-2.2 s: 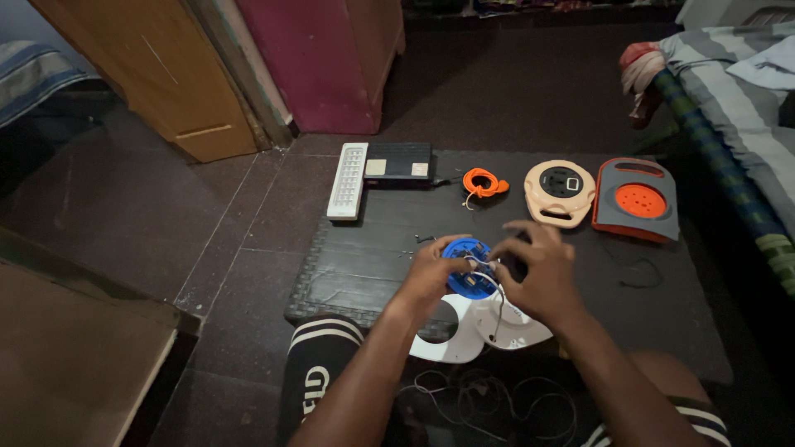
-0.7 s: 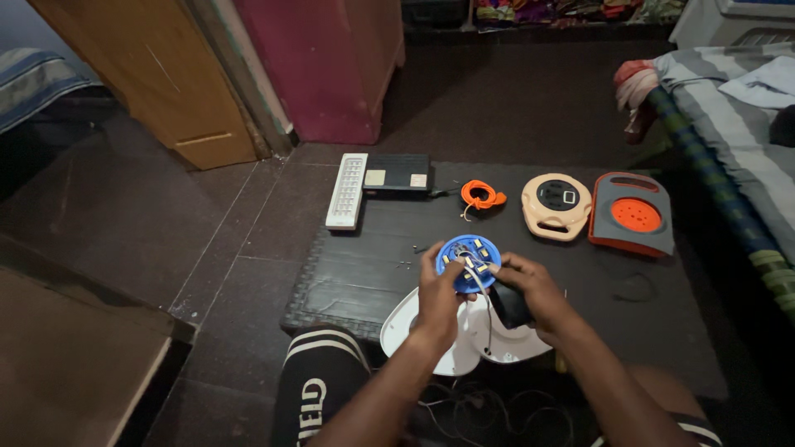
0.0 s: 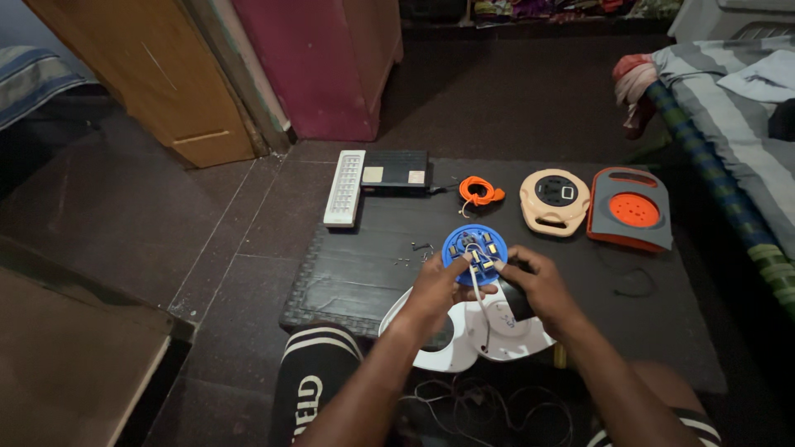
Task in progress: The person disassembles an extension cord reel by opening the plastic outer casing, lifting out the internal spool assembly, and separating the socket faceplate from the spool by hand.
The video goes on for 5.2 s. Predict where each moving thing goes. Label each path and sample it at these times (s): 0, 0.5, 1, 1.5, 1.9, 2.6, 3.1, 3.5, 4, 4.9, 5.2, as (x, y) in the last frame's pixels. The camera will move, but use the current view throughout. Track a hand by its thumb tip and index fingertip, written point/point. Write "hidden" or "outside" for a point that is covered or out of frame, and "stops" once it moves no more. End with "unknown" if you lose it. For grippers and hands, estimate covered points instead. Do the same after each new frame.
blue round socket faceplate: (475, 255) (478, 255) (472, 265) (471, 273) (475, 272) (472, 282) (476, 295) (478, 298) (484, 299) stops
black plastic spool: (517, 299) (518, 302) (516, 307) (520, 309) (521, 310) (531, 276) (500, 294) (504, 295) (505, 297) stops
short white cord piece: (477, 292) (473, 291) (472, 299) (473, 304) (482, 301) (477, 306) (488, 320) (496, 315) (492, 311) (495, 324) (495, 323)
left hand: (467, 255)/(475, 250) (470, 258)/(469, 227) (467, 269)/(462, 241) (464, 277)/(466, 256) (466, 272)/(466, 244) (468, 272)/(462, 253) (485, 288)/(482, 268) (472, 272)/(475, 262) (462, 264)/(493, 272) stops
right hand: (498, 265)/(493, 267) (502, 269)/(495, 270) (498, 275)/(491, 274) (496, 279)/(490, 279) (502, 274)/(494, 276) (532, 242)/(519, 240) (497, 252)/(483, 255) (501, 252)/(487, 262) (506, 255)/(487, 262) (504, 261)/(484, 266) (507, 264)/(481, 259)

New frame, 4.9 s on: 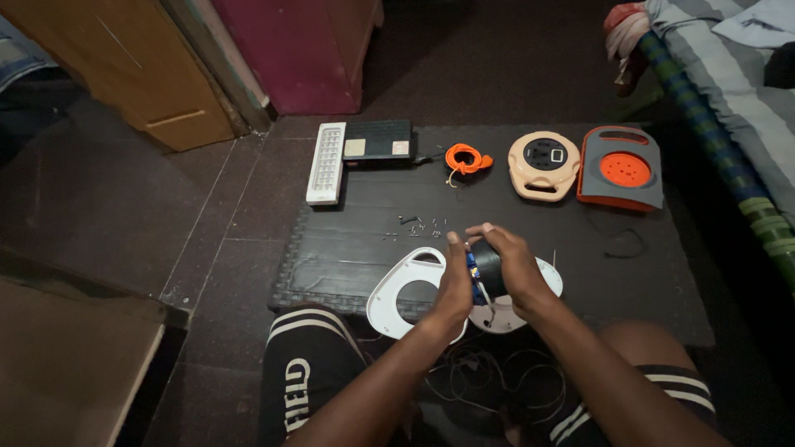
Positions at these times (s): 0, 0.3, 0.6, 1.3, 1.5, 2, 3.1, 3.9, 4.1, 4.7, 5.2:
blue round socket faceplate: (475, 273) (474, 271) (476, 274) (475, 275) (470, 273) (474, 274) (469, 276) (469, 280) (470, 279) (463, 282) (460, 285)
black plastic spool: (488, 269) (492, 271) (489, 272) (486, 273) (482, 275) (492, 276) (488, 277) (489, 280) (490, 277) (485, 279) (477, 285)
short white cord piece: (483, 293) (483, 292) (487, 298) (487, 304) (481, 303) (486, 292) (487, 300) (492, 305) (490, 304) (488, 308) (482, 312)
left hand: (448, 240)/(478, 242) (451, 235)/(476, 242) (455, 233)/(482, 241) (454, 235)/(466, 247) (453, 231)/(461, 250) (468, 236)/(467, 241) (459, 244)/(479, 250) (455, 243)/(480, 251) (455, 238)/(476, 250) (450, 241)/(478, 243) (447, 244)/(477, 257)
right hand: (489, 230)/(470, 236) (492, 232)/(466, 228) (488, 231)/(464, 236) (485, 238)/(462, 240) (478, 243)/(464, 243) (488, 242)/(454, 233) (483, 249)/(457, 234) (482, 253)/(456, 231) (485, 251)/(458, 229) (475, 254)/(445, 225) (470, 256)/(447, 236)

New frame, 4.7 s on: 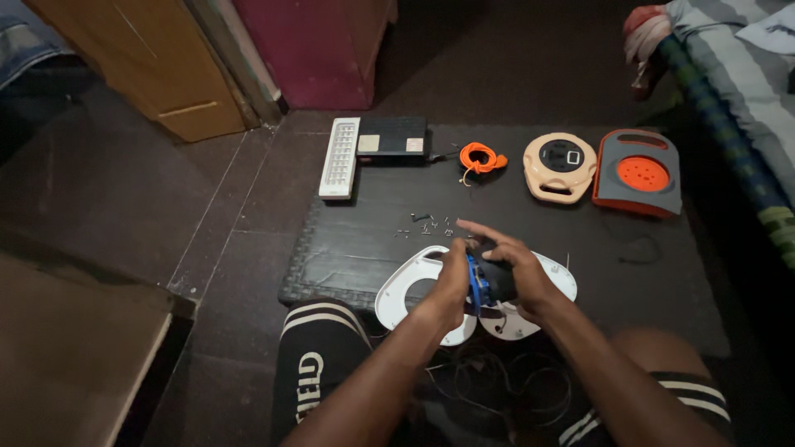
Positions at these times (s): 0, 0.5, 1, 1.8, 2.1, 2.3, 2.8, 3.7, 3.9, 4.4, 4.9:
blue round socket faceplate: (475, 282) (470, 284) (467, 284) (461, 284) (462, 280) (465, 280) (445, 266) (446, 255) (450, 256) (470, 238) (476, 253)
black plastic spool: (498, 279) (489, 285) (485, 285) (480, 288) (478, 286) (479, 285) (456, 251) (450, 237) (452, 239) (470, 218) (476, 235)
short white cord piece: (499, 309) (492, 313) (489, 312) (481, 316) (479, 305) (478, 298) (474, 279) (460, 254) (465, 258) (487, 233) (503, 248)
left hand: (462, 240)/(491, 243) (459, 243)/(488, 257) (461, 247)/(488, 255) (454, 249)/(480, 253) (458, 249)/(479, 256) (464, 247)/(486, 257) (422, 245)/(467, 227) (415, 203)/(433, 225) (415, 203)/(437, 223) (412, 201)/(452, 204) (490, 262)/(477, 219)
right hand: (490, 255)/(458, 224) (484, 256)/(460, 235) (484, 261)/(454, 242) (473, 260)/(452, 238) (471, 254)/(453, 239) (480, 232)/(455, 236) (477, 278)/(454, 230) (450, 275)/(466, 221) (454, 267)/(468, 226) (479, 242)/(487, 208) (480, 252)/(487, 217)

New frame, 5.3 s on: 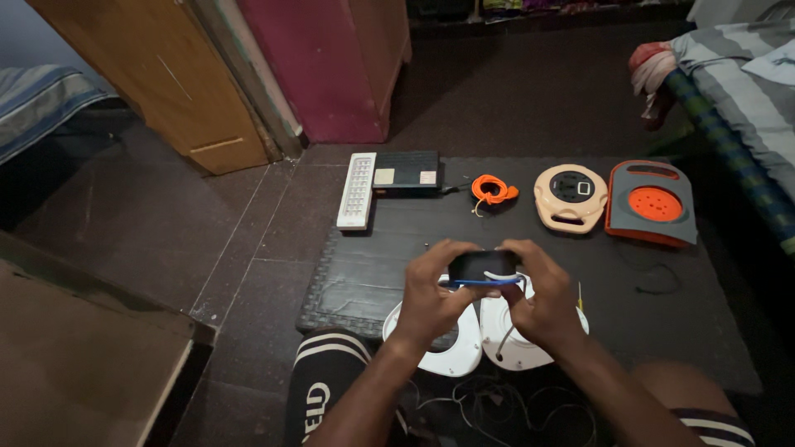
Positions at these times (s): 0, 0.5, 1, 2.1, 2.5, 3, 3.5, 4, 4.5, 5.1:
blue round socket faceplate: (481, 283) (492, 259) (486, 262) (453, 296) (476, 291) (465, 321) (467, 332) (468, 325) (474, 315) (487, 307)
black plastic spool: (482, 266) (473, 232) (468, 235) (469, 282) (494, 291) (481, 316) (481, 332) (481, 329) (488, 309) (513, 303)
short white cord piece: (513, 278) (516, 301) (513, 318) (465, 312) (487, 318) (481, 349) (482, 362) (481, 359) (488, 335) (510, 321)
left hand: (498, 289)/(484, 255) (474, 265)/(467, 246) (469, 263)/(466, 246) (432, 245)/(478, 249) (453, 260)/(474, 252) (428, 270)/(475, 269) (429, 278)/(482, 283) (435, 278)/(487, 283) (444, 265)/(499, 271) (473, 277)/(498, 284)
right hand: (489, 277)/(504, 247) (507, 255)/(500, 245) (489, 266)/(496, 247) (476, 292)/(471, 246) (504, 262)/(485, 263) (487, 285)/(450, 273) (492, 293)/(455, 266) (491, 296)/(469, 267) (489, 259)/(484, 256) (506, 269)/(492, 258)

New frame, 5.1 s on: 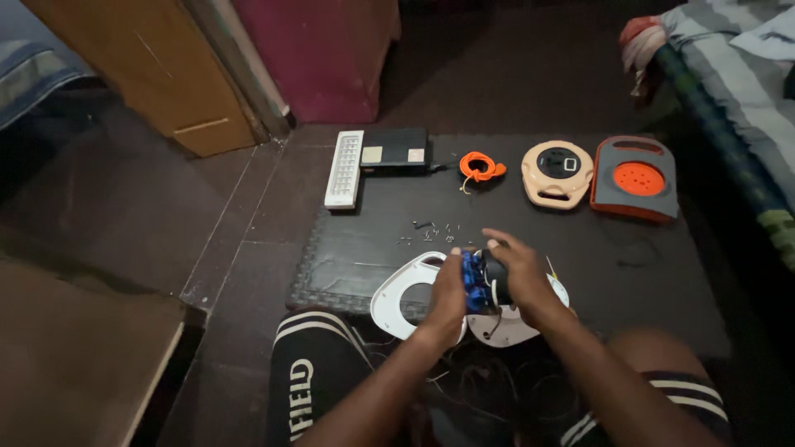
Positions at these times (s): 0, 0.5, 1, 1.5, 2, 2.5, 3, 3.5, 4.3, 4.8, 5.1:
blue round socket faceplate: (473, 282) (453, 278) (464, 277) (443, 275) (466, 280) (496, 292) (496, 298) (522, 295) (527, 297) (520, 294) (518, 290)
black plastic spool: (498, 278) (527, 277) (536, 301) (542, 312) (533, 328) (544, 320) (549, 310) (541, 306) (542, 306) (543, 300) (537, 298)
short white cord piece: (496, 296) (537, 294) (548, 310) (567, 326) (556, 333) (547, 326) (541, 323) (532, 313) (529, 317) stops
left hand: (460, 253)/(485, 260) (429, 248)/(469, 252) (438, 254)/(470, 240) (412, 261)/(444, 236) (431, 259)/(470, 224) (471, 269)/(513, 274) (478, 278)/(510, 281) (521, 313)/(510, 251) (530, 313)/(526, 259) (534, 309)/(519, 257) (526, 308)/(518, 255)
right hand: (492, 244)/(479, 234) (547, 236)/(507, 223) (557, 254)/(512, 253) (569, 263)/(507, 261) (554, 272)/(503, 277) (552, 266)/(516, 274) (561, 261)/(525, 270) (565, 256)/(527, 270) (563, 251)/(521, 262) (582, 253)/(518, 251) (562, 253)/(520, 244)

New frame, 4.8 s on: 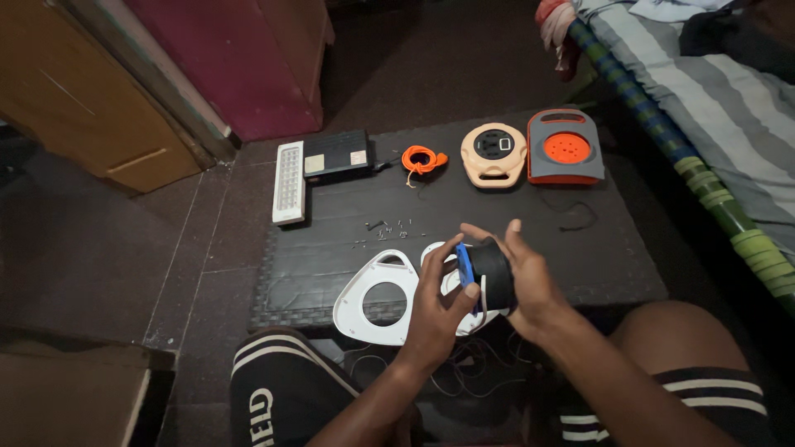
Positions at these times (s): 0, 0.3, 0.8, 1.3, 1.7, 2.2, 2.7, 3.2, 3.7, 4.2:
blue round socket faceplate: (466, 274) (463, 271) (453, 278) (437, 301) (437, 305) (438, 303) (417, 310) (425, 289) (425, 243) (426, 236)
black plastic spool: (492, 276) (485, 275) (476, 278) (452, 298) (447, 305) (445, 304) (443, 293) (451, 270) (433, 274) (436, 270)
short white cord piece: (483, 296) (477, 297) (467, 301) (450, 319) (449, 331) (445, 327) (432, 324) (449, 313) (443, 318) (439, 319)
left hand: (479, 287)/(460, 238) (471, 286)/(459, 237) (450, 270)/(457, 238) (419, 248)/(451, 240) (408, 257)/(454, 250) (408, 255)/(449, 252) (414, 272)/(435, 233) (416, 240)/(440, 241) (429, 257)/(426, 243) (413, 253)/(424, 234)
right hand: (519, 224)/(463, 233) (499, 227)/(463, 226) (480, 239)/(455, 224) (448, 267)/(442, 235) (440, 275)/(432, 238) (448, 273)/(430, 241) (477, 246)/(479, 233) (483, 250)/(463, 257) (458, 264)/(450, 250) (462, 255)/(453, 247)

